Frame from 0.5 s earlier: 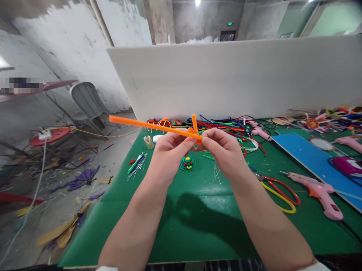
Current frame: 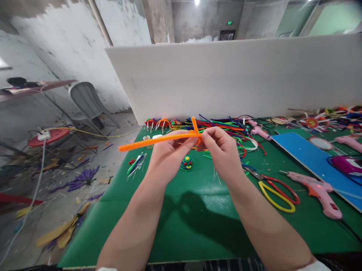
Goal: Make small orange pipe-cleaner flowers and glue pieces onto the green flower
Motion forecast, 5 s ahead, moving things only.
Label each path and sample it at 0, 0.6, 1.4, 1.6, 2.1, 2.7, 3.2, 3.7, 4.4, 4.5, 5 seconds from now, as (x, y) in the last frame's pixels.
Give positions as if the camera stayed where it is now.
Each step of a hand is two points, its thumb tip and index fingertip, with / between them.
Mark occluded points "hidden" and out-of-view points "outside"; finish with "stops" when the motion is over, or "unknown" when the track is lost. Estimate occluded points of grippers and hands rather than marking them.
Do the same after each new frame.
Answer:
orange pipe cleaner with looped flower end: (191, 135) (191, 130) (197, 133) (208, 126) (200, 132) (203, 132) (202, 136) (200, 142) (204, 137) (204, 136) (204, 134)
left hand: (199, 139)/(198, 136) (200, 138)/(198, 136) (194, 140)/(198, 129) (199, 145)/(206, 124) (194, 135)/(194, 136) (194, 137)/(197, 136) (191, 141)/(203, 137) (192, 144)/(197, 144) (194, 137)/(198, 128) (195, 137)/(197, 129) (195, 136)/(195, 133)
right hand: (203, 134)/(201, 140) (202, 136)/(198, 140) (192, 148)/(190, 134) (202, 134)/(195, 132) (200, 136)/(198, 136) (199, 137)/(199, 137) (196, 146)/(194, 145) (194, 151)/(193, 149) (197, 142)/(196, 143) (197, 141)/(195, 140) (200, 138)/(197, 136)

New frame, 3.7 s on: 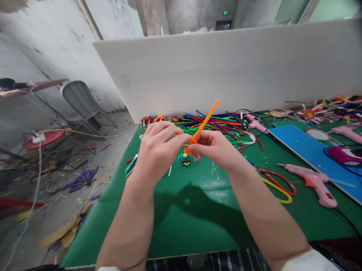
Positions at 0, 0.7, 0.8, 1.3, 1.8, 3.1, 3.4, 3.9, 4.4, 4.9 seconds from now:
orange pipe cleaner with looped flower end: (195, 139) (199, 133) (199, 132) (199, 130) (200, 128) (198, 128) (194, 127) (197, 130) (197, 130) (199, 134)
left hand: (187, 140)/(192, 140) (188, 133)/(192, 124) (189, 133)/(191, 125) (189, 132)/(189, 129) (193, 134)/(193, 133) (192, 131)/(188, 134) (197, 132)/(188, 128) (194, 131)/(191, 127) (195, 132)/(186, 122) (198, 135)/(189, 125)
right hand: (189, 148)/(188, 146) (192, 139)/(191, 139) (191, 137)/(190, 137) (194, 134)/(191, 133) (198, 132)/(195, 131) (199, 132)/(192, 129) (200, 128)/(191, 126) (210, 126)/(205, 123) (205, 130)/(201, 129) (208, 133)/(200, 133)

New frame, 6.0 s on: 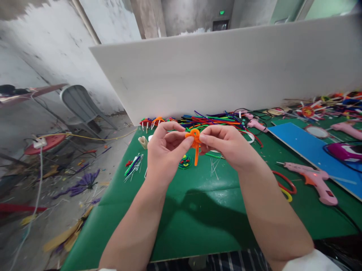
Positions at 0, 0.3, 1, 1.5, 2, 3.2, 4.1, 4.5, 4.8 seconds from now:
orange pipe cleaner with looped flower end: (196, 139) (196, 141) (193, 140) (194, 149) (196, 151) (195, 141) (192, 136) stops
left hand: (194, 139)/(183, 132) (196, 140)/(183, 133) (190, 138)/(172, 139) (194, 146)/(177, 143) (194, 150)/(181, 142) (188, 139)/(174, 139) (189, 136)/(189, 129) (189, 135)/(186, 131) (187, 136)/(184, 131)
right hand: (200, 136)/(199, 143) (200, 134)/(198, 135) (196, 139)/(190, 137) (200, 142)/(194, 145) (201, 145)/(193, 144) (199, 140)/(192, 133) (195, 139)/(191, 128) (195, 141)/(193, 134) (195, 140)/(193, 135)

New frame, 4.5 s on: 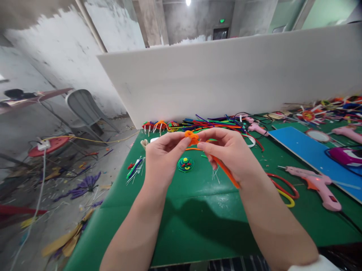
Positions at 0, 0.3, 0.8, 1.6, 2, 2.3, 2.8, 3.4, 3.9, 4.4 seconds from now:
orange pipe cleaner with looped flower end: (193, 139) (192, 138) (189, 137) (193, 145) (192, 147) (192, 147) (190, 147) (191, 143) (193, 143) (196, 152)
left hand: (191, 139)/(188, 135) (189, 140)/(186, 135) (188, 137)/(187, 132) (190, 139)/(194, 139) (191, 139)/(191, 142) (191, 139)/(192, 141) (188, 139)/(192, 137) (191, 140)/(191, 139) (194, 140)/(193, 141) (198, 146)/(199, 149)
right hand: (197, 145)/(195, 138) (197, 144)/(195, 139) (193, 145)/(192, 143) (198, 141)/(197, 143) (196, 143)/(196, 147) (196, 143)/(196, 146) (193, 145)/(191, 143) (195, 142)/(195, 143) (199, 142)/(197, 143) (203, 146)/(194, 146)

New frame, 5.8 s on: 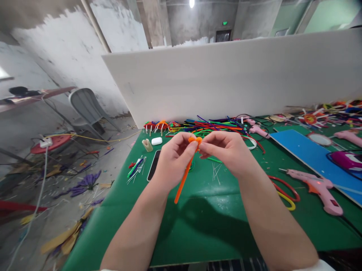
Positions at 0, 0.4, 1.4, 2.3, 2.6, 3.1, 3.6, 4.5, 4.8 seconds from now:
left hand: (197, 142)/(197, 143) (197, 141)/(197, 141) (197, 143)/(196, 141) (188, 140)/(190, 127) (193, 146)/(198, 141) (193, 143)/(194, 127) (194, 142)/(190, 125) (195, 145)/(196, 140) (188, 148)/(196, 143)
right hand: (200, 146)/(200, 148) (198, 146)/(195, 146) (201, 144)/(198, 145) (206, 145)/(191, 141) (205, 145)/(196, 143) (202, 144)/(199, 145) (199, 142)/(197, 141) (204, 140)/(199, 140) (204, 142)/(202, 145)

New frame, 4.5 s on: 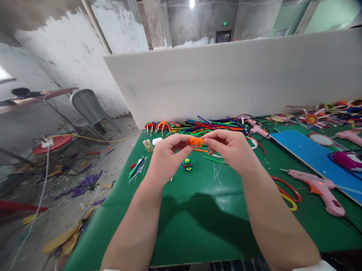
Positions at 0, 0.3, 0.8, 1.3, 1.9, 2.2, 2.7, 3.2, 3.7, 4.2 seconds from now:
left hand: (196, 146)/(197, 141) (189, 148)/(196, 143) (193, 143)/(194, 138) (195, 147)/(197, 143) (199, 147)/(199, 132) (197, 148)/(200, 133) (194, 147)/(196, 143) (196, 145)/(194, 145) (197, 144)/(192, 138) (197, 145)/(198, 136)
right hand: (204, 140)/(200, 141) (204, 142)/(203, 145) (197, 147)/(195, 148) (203, 145)/(196, 142) (202, 144)/(201, 145) (203, 146)/(200, 145) (205, 142)/(204, 142) (205, 146)/(200, 146) (202, 144)/(201, 143) (209, 144)/(200, 146)

